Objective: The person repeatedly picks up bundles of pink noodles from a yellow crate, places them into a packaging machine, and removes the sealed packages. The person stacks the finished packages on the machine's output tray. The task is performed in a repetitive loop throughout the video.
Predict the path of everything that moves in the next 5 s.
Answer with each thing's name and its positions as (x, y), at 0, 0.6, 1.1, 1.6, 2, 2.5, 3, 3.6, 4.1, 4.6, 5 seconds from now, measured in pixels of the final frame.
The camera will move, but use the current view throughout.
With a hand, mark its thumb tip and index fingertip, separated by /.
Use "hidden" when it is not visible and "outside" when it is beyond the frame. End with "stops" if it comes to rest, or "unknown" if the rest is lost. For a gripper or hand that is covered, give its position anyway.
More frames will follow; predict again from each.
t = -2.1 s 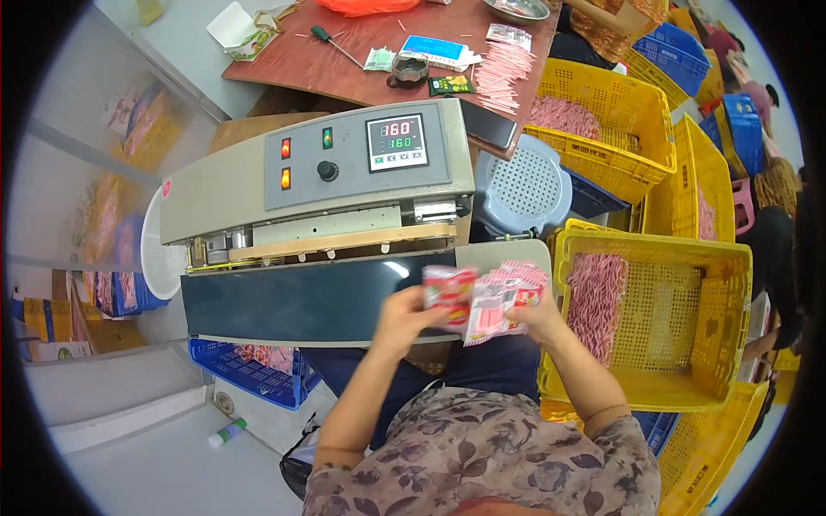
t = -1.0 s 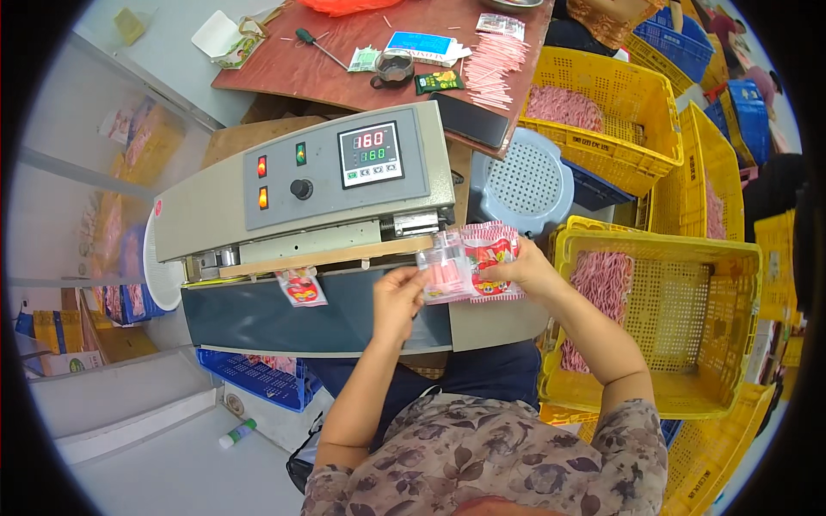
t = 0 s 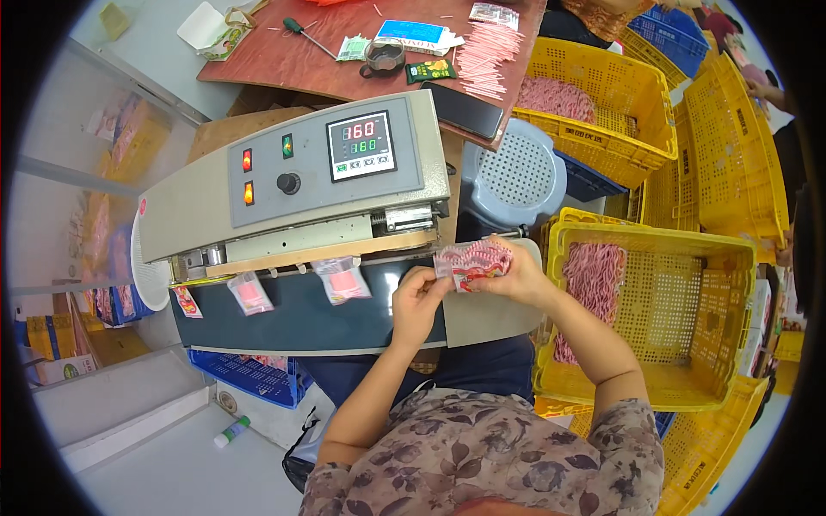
left hand: (446, 282)/(443, 273) (421, 277)/(417, 270) (400, 279)/(394, 272) (451, 278)/(449, 274) (419, 259)/(424, 262) (422, 267)/(424, 266) (447, 273)/(448, 269) (310, 288)/(308, 285) (343, 311)/(343, 308) (388, 305)/(388, 304) (395, 312)/(396, 310)
right hand: (474, 286)/(473, 256) (459, 280)/(459, 250) (469, 275)/(464, 248) (480, 277)/(470, 256) (469, 268)/(465, 252) (463, 261)/(459, 246) (458, 245)/(455, 244) (633, 321)/(640, 316) (600, 270)/(625, 261) (612, 264)/(623, 256) (633, 266)/(636, 259)

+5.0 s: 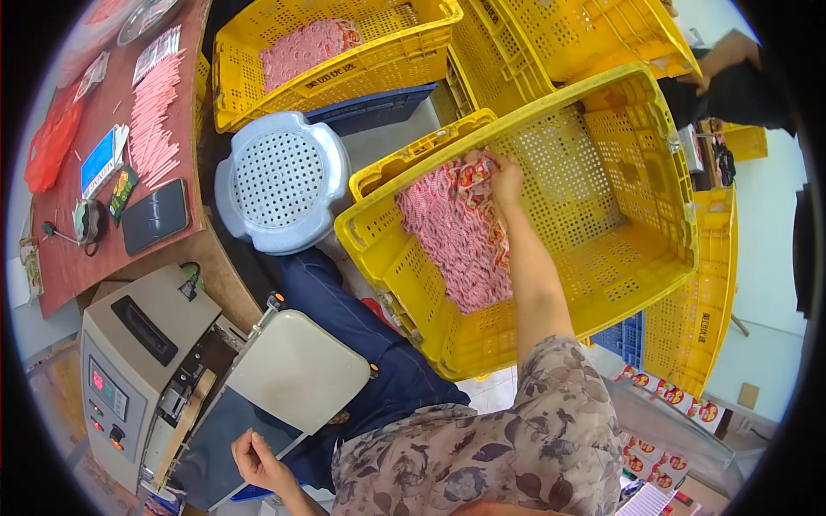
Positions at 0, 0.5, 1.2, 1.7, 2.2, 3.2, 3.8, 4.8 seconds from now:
bundle of pink striped packets: (478, 174) (467, 291) (294, 439) (297, 403) (293, 400) (286, 388) (264, 371) (262, 371)
clear packet of pink sticks: hidden hidden hidden hidden hidden hidden (235, 396) (179, 482)
left hand: (254, 438)/(254, 434) (431, 355)/(359, 254) (314, 428)/(266, 403) (299, 408)/(272, 394) (294, 410)/(273, 397) (289, 397)/(265, 380) (230, 398)/(234, 396) (252, 398)/(250, 390)
right hand: (492, 166)/(491, 156) (480, 260)/(466, 243) (310, 456)/(247, 395) (311, 402)/(275, 385) (312, 399)/(268, 378) (308, 399)/(270, 371) (271, 386)/(254, 358) (284, 390)/(260, 361)

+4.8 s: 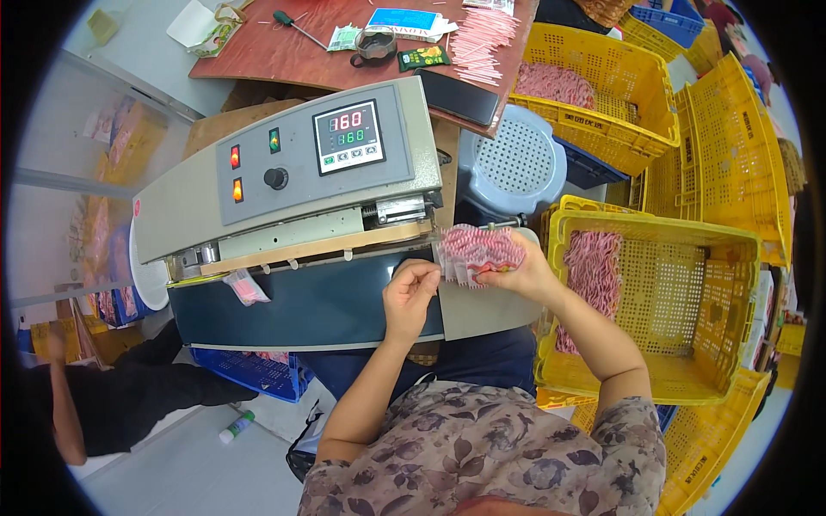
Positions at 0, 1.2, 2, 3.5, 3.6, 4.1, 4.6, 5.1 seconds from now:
clear packet of pink sticks: hidden hidden hidden hidden hidden (455, 256) (398, 264) (298, 281)
left hand: (434, 272)/(437, 265) (362, 269)/(362, 267) (440, 263)/(440, 264) (446, 267)/(446, 266) (435, 262)/(438, 262) (431, 266)/(429, 260) (374, 265)/(373, 263) (398, 262)/(399, 261)
right hand: (482, 281)/(482, 248) (477, 275)/(465, 245) (468, 275)/(456, 242) (474, 278)/(472, 249) (466, 268)/(463, 240) (465, 265)/(464, 235) (465, 252)/(460, 230) (462, 241)/(460, 234)

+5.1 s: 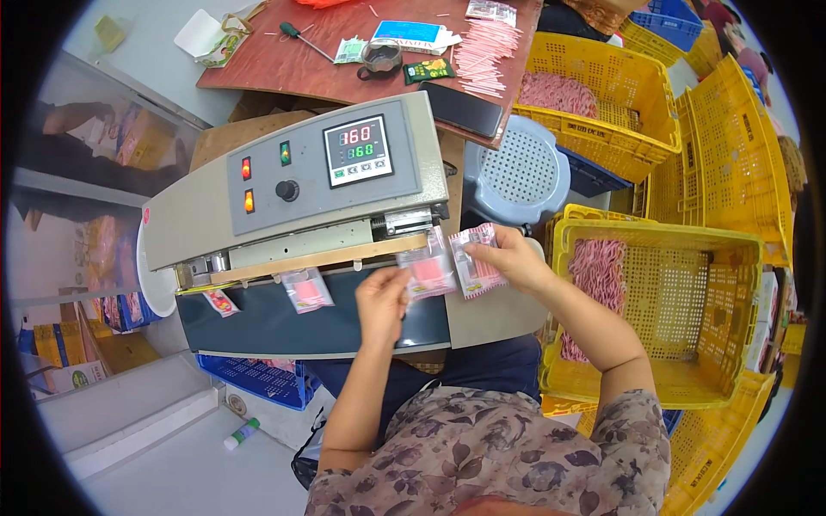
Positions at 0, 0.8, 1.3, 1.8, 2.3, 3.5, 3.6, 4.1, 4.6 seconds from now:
bundle of pink striped packets: (478, 261) (453, 266) hidden hidden hidden hidden hidden hidden hidden
bundle of pink striped packets: hidden hidden hidden (609, 272) (609, 274) (497, 310) (488, 316) (483, 308) (476, 261)
clear packet of pink sticks: (427, 268) (270, 296) hidden hidden hidden hidden hidden hidden hidden
left hand: (404, 272)/(405, 271) (436, 269)/(437, 270) (302, 294)/(302, 292) (323, 300)/(324, 301) (361, 294)/(362, 294) (496, 326)/(488, 270) (478, 326)/(478, 283) (470, 312)/(469, 284) (443, 276)/(442, 274)
right hand: (467, 251)/(465, 244) (464, 243)/(461, 247) (607, 286)/(604, 283) (596, 296)/(618, 284) (616, 291)/(618, 281) (507, 342)/(524, 257) (493, 325)/(502, 276) (491, 306)/(487, 267) (478, 280)/(481, 238)

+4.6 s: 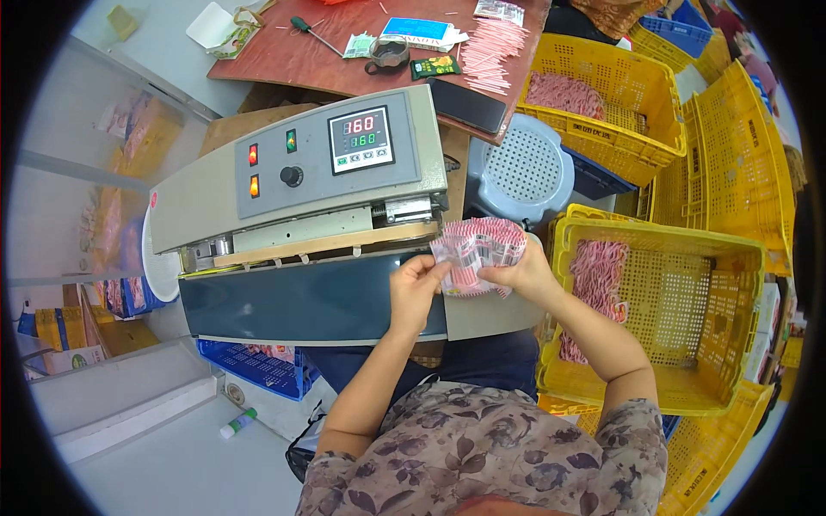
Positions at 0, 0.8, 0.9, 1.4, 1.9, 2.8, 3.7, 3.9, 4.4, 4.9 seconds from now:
bundle of pink striped packets: (481, 255) (477, 255) (477, 253) (489, 255) (498, 261) (433, 309) (508, 286) (495, 283) (480, 265) (480, 252)
clear packet of pink sticks: hidden hidden hidden (437, 259) (343, 273) (240, 287) (443, 255) (400, 261) (307, 274) (307, 274)
left hand: (448, 269)/(447, 267) (426, 264)/(420, 264) (444, 258)/(441, 259) (413, 255)/(415, 259) (325, 290)/(298, 285) (235, 294)/(234, 293) (445, 273)/(441, 274) (398, 275)/(386, 268) (436, 255)/(439, 254) (431, 264)/(430, 261)
right hand: (483, 273)/(487, 232) (478, 270)/(471, 238) (476, 268)/(470, 235) (485, 270)/(479, 237) (498, 276)/(494, 243) (428, 331)/(422, 291) (508, 312)/(504, 279) (502, 309)/(495, 277) (485, 284)/(476, 251) (481, 268)/(473, 237)

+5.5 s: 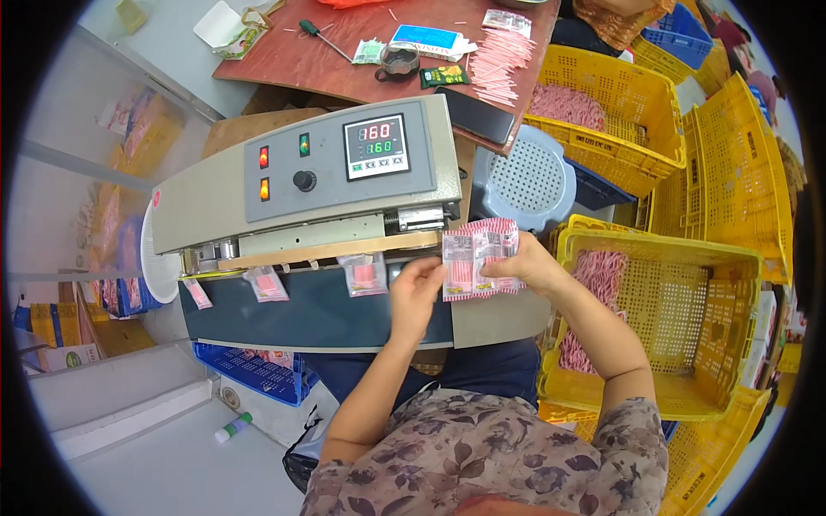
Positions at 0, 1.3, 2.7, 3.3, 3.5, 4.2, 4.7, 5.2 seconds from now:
left hand: (432, 269)/(431, 265) (455, 268)/(456, 267) (458, 268)/(459, 269) (452, 273)/(450, 269) (449, 263)/(451, 262) (452, 267)/(453, 268) (329, 277)/(327, 274) (299, 301)/(299, 298)
right hand: (485, 272)/(477, 247) (487, 276)/(486, 250) (483, 280)/(483, 254) (481, 270)/(474, 244) (477, 270)/(472, 248) (471, 247)/(468, 246) (631, 312)/(633, 309) (611, 321)/(619, 321)

